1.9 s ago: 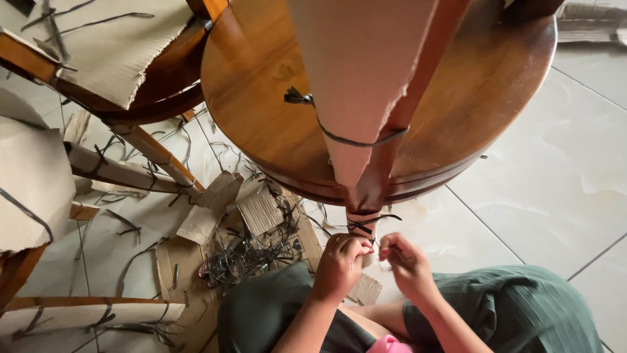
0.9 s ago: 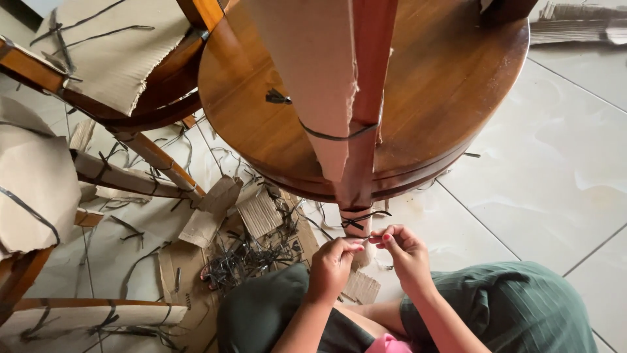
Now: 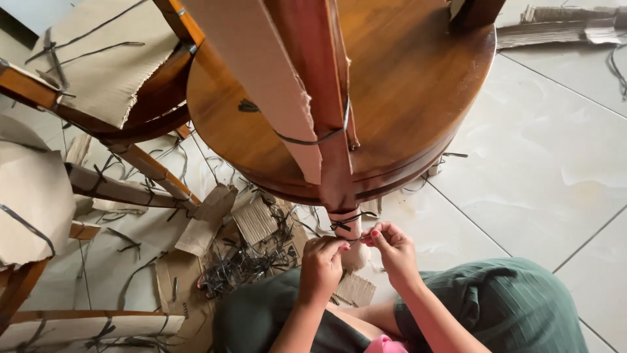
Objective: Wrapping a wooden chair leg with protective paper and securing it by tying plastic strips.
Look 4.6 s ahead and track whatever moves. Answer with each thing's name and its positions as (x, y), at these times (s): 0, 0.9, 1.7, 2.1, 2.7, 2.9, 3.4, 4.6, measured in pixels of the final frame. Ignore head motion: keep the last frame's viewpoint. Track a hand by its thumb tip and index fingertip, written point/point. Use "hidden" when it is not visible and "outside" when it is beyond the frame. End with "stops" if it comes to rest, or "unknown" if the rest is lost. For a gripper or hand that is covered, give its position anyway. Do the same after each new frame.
left hand: (336, 247)/(347, 245) (363, 246)/(364, 239) (355, 242)/(366, 241) (360, 241)/(360, 239) (357, 243)/(355, 241) (363, 248)/(361, 246) (356, 249)/(352, 242) (358, 248)/(349, 245)
right hand: (374, 230)/(372, 235) (376, 234)/(373, 238) (372, 237)/(366, 235) (372, 241)/(366, 238) (363, 242)/(364, 243) stops

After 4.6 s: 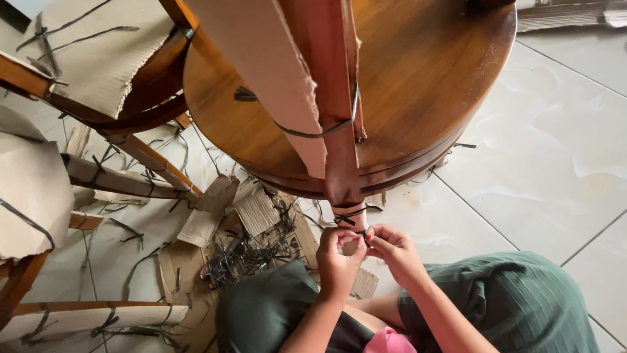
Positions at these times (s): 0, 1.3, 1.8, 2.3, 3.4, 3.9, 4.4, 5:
left hand: (361, 240)/(352, 237) (363, 243)/(361, 240) (363, 243)/(362, 242) (359, 242)/(358, 242) (339, 291)/(323, 279) (333, 276)/(312, 267) (324, 255)/(313, 252) (282, 245)/(270, 222)
right hand: (368, 237)/(366, 238) (369, 239)/(367, 239) (369, 240)/(368, 240) (377, 231)/(374, 230) (356, 288)/(350, 286) (318, 254)/(313, 251) (284, 245)/(282, 240) (231, 251)/(230, 257)

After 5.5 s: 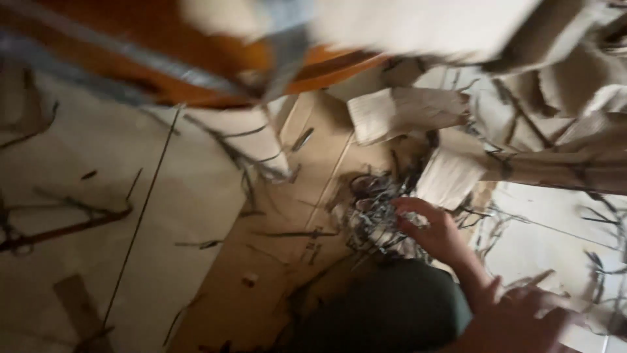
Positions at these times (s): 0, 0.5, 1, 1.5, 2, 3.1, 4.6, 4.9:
bunch of black plastic strips: (294, 234) (294, 234) (300, 229) (275, 222) (257, 279) (233, 308) (217, 343) outside
left hand: (564, 338)/(568, 305) outside outside unknown
right hand: (398, 223)/(395, 211) (380, 263)/(361, 233) (336, 243)/(338, 245) (296, 247)/(300, 238) (290, 278)/(304, 279) (253, 309)/(242, 289) (236, 347)/(233, 328) outside

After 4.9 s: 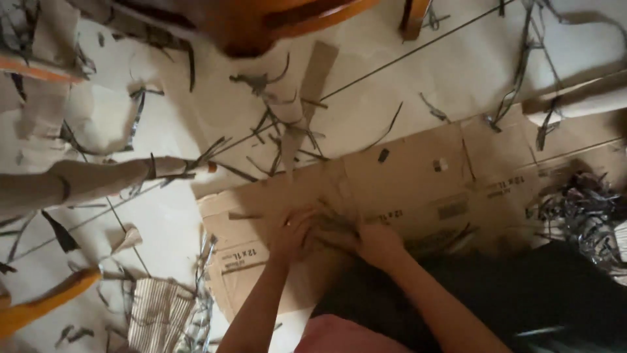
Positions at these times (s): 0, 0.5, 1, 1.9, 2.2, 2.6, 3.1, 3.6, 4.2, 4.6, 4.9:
bunch of black plastic strips: (343, 230) (317, 247) (379, 232) hidden hidden hidden outside outside outside stops
left hand: (313, 228)/(318, 215) (309, 228)/(314, 216) (311, 223)/(318, 216) outside outside outside outside/(614, 347) outside (594, 338)/(596, 331) outside (620, 352)/(611, 352)
right hand: (350, 233)/(362, 234) (354, 243)/(357, 250) (400, 174)/(395, 194) outside outside outside outside outside outside outside outside

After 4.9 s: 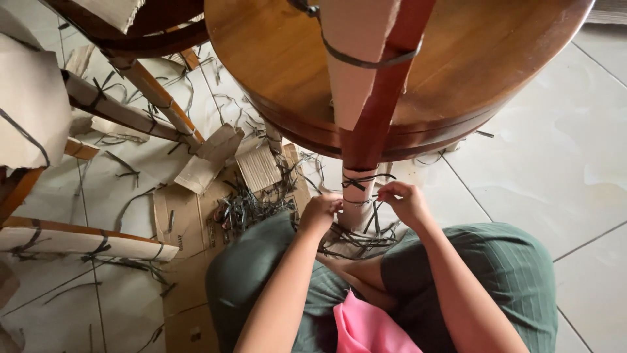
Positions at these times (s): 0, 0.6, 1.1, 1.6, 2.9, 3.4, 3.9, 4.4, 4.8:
long black plastic strip: (364, 200) (372, 209) (354, 233) (351, 232) (357, 235) (361, 232) (362, 232) (351, 225) (352, 225)
left hand: (339, 202)/(344, 203) (331, 250)/(334, 254) (333, 245)/(336, 246) (325, 238)/(327, 245) (358, 255)/(361, 259) (359, 234)/(364, 233) (363, 239)/(369, 233) (352, 223)/(355, 230) (348, 224)/(340, 221)
right hand: (381, 196)/(377, 194) (380, 216)/(379, 215) (374, 232)/(374, 236) (370, 221)/(374, 225) (370, 257)/(368, 243) (366, 243)/(371, 246) (367, 247)/(368, 250) (363, 230)/(359, 232) (363, 240)/(362, 244)

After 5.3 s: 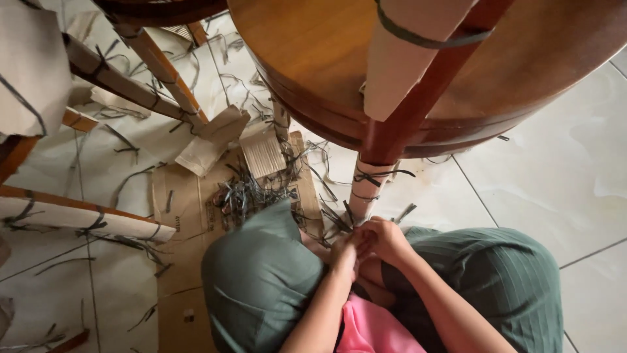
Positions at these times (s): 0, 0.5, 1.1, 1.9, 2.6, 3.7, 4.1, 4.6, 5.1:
left hand: (360, 227)/(362, 231) (328, 225)/(334, 225) (330, 209)/(349, 221) (369, 223)/(365, 220) (371, 221)/(365, 221) (366, 229)/(364, 223) (363, 221)/(361, 223) stops
right hand: (364, 235)/(359, 234) (373, 228)/(368, 229) (381, 209)/(380, 211) (377, 227)/(376, 227) (371, 226)/(372, 223) (368, 222)/(371, 216) (365, 223)/(370, 212) (365, 223)/(372, 212) (366, 234)/(368, 235)

